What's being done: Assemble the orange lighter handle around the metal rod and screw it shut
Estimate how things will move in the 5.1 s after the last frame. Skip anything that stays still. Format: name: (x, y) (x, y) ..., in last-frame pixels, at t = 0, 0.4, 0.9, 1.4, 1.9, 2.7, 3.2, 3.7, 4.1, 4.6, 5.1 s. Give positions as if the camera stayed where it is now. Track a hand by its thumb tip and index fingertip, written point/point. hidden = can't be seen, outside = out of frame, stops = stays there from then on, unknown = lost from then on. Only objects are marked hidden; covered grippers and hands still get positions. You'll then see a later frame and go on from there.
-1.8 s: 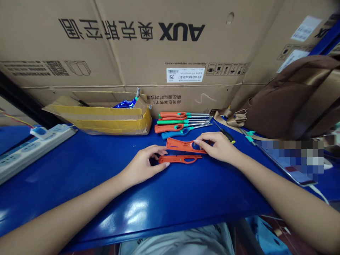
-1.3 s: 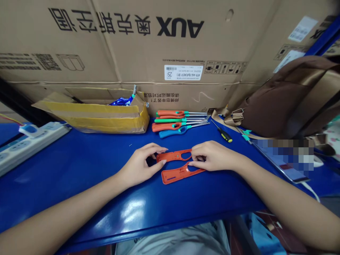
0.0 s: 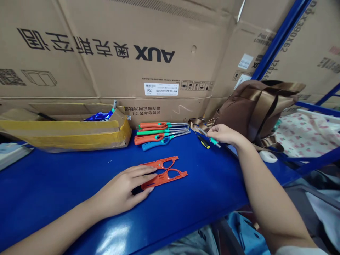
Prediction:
orange lighter handle half: (163, 178) (161, 179) (157, 179) (157, 178) stops
metal rod with wires: (209, 137) (194, 147) (180, 162) (182, 162) (183, 166) (183, 165) (182, 166) (183, 167) (182, 166) (182, 166) (179, 168)
left hand: (150, 187)/(161, 177) (149, 187)/(159, 178) (148, 177)/(151, 166) (149, 175)/(153, 172) (152, 179)/(159, 174) (155, 184)/(159, 173) (155, 183)/(159, 173) (155, 183)/(160, 173) (155, 182)/(159, 173) (154, 183)/(159, 173) (154, 180)/(153, 178)
right hand: (205, 136)/(210, 140) (200, 153)/(200, 149) (184, 166)/(186, 164) (185, 164)/(186, 162) (186, 165)/(188, 166) (187, 162)/(187, 165) (186, 165)/(186, 168) (187, 165)/(187, 169) (186, 166)/(185, 169) (174, 174)/(177, 173) (177, 173)/(177, 173)

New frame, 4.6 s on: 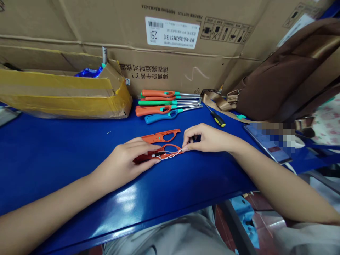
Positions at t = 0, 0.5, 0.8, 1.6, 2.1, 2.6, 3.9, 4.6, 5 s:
orange lighter handle half: (158, 154) (159, 153) (159, 154) (155, 159) (153, 159) stops
metal rod with wires: (191, 145) (188, 146) (188, 147) (183, 152) (182, 152) (185, 155) (189, 152) (189, 151) (190, 150)
left hand: (158, 160)/(164, 150) (159, 157)/(157, 154) (155, 154)/(158, 155) (156, 149)/(158, 148) (156, 148)/(158, 147) (159, 153)/(160, 152) (156, 150)/(157, 149) (156, 146)/(155, 146) (157, 147)/(156, 147)
right hand: (181, 152)/(184, 151) (184, 151)/(184, 151) (183, 154)/(178, 147) (177, 159)/(175, 156) (177, 157)/(175, 157) (173, 161)/(177, 162) (181, 167)/(182, 166) (182, 168)/(179, 169) (183, 164)/(180, 165)

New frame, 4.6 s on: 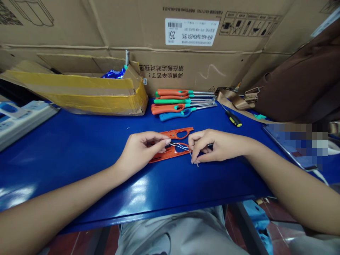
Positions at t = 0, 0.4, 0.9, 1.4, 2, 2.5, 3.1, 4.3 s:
orange lighter handle half: (167, 154) (167, 154) (168, 154) (169, 154) (170, 154) (169, 154) (170, 154) (175, 153)
left hand: (172, 142)/(170, 142) (172, 143)/(171, 143) (172, 145)/(172, 143) (173, 144)/(172, 144) (174, 146)/(172, 145) (174, 146)/(172, 145) (173, 144)/(172, 144) (172, 151)/(182, 147)
right hand: (195, 165)/(192, 165) (197, 160)/(193, 161) (194, 152)/(191, 152) (195, 152)/(192, 151) (193, 153)/(193, 153) (192, 153)/(193, 154) (193, 146)/(192, 152) (193, 146)/(193, 150)

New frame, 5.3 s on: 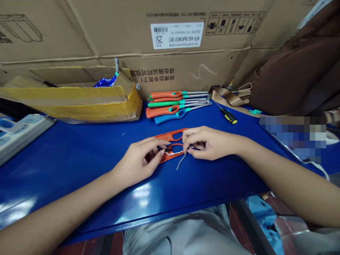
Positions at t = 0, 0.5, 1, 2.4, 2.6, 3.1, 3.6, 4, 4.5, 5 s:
metal rod with wires: (197, 147) (196, 146) (197, 147) (197, 150) (198, 150) (198, 150) (206, 148) stops
small green plastic trigger: (255, 112) (255, 112) (255, 112) (255, 112) (255, 112) (255, 112) hidden hidden hidden (198, 129)
left hand: (163, 151)/(169, 148) (164, 153)/(169, 149) (163, 151)/(170, 150) (167, 154)/(173, 152) (167, 154)/(173, 153) (167, 154)/(173, 153) (165, 157)/(173, 152) (165, 155)/(173, 153) (166, 158)/(173, 155) (169, 157)/(174, 154)
right hand: (193, 152)/(186, 157) (189, 150)/(189, 150) (186, 151)/(188, 148) (181, 152)/(177, 156) (182, 151)/(178, 155) (182, 153)/(178, 156) (241, 109)/(239, 107) (256, 117)/(250, 114) (253, 117)/(254, 110) (199, 132)/(199, 129)

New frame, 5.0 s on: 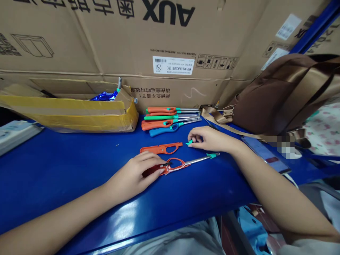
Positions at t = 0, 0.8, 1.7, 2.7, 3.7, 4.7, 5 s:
small green plastic trigger: (190, 143) (171, 163) (172, 163) (169, 165) stops
left hand: (162, 170)/(168, 166) (163, 168)/(169, 158) (162, 169)/(165, 167) (161, 167)/(165, 165) (160, 175)/(170, 170) stops
right hand: (191, 146)/(191, 143) (172, 165)/(173, 162) (180, 164)/(180, 169) (176, 167)/(178, 171) (178, 171)/(178, 173) (182, 178)/(179, 179) (182, 171)/(188, 175)

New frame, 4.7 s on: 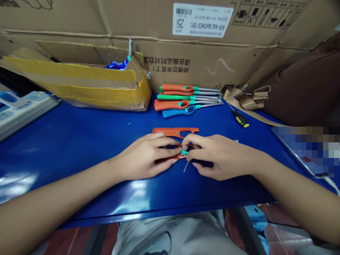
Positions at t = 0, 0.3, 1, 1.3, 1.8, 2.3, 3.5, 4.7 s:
metal rod with wires: (207, 149) (207, 149) (207, 149) (207, 149) (207, 149) (207, 149) (203, 136) (203, 137)
small green plastic trigger: (184, 152) (184, 151) (184, 150) (183, 151) (183, 151) (183, 150) (178, 149) (178, 149)
right hand: (196, 164)/(192, 164) (197, 158)/(203, 162) (194, 155)/(194, 158) (192, 156)/(193, 157) (193, 153)/(191, 158) (196, 154)/(195, 157) (196, 161)/(187, 158) (197, 163)/(185, 156)

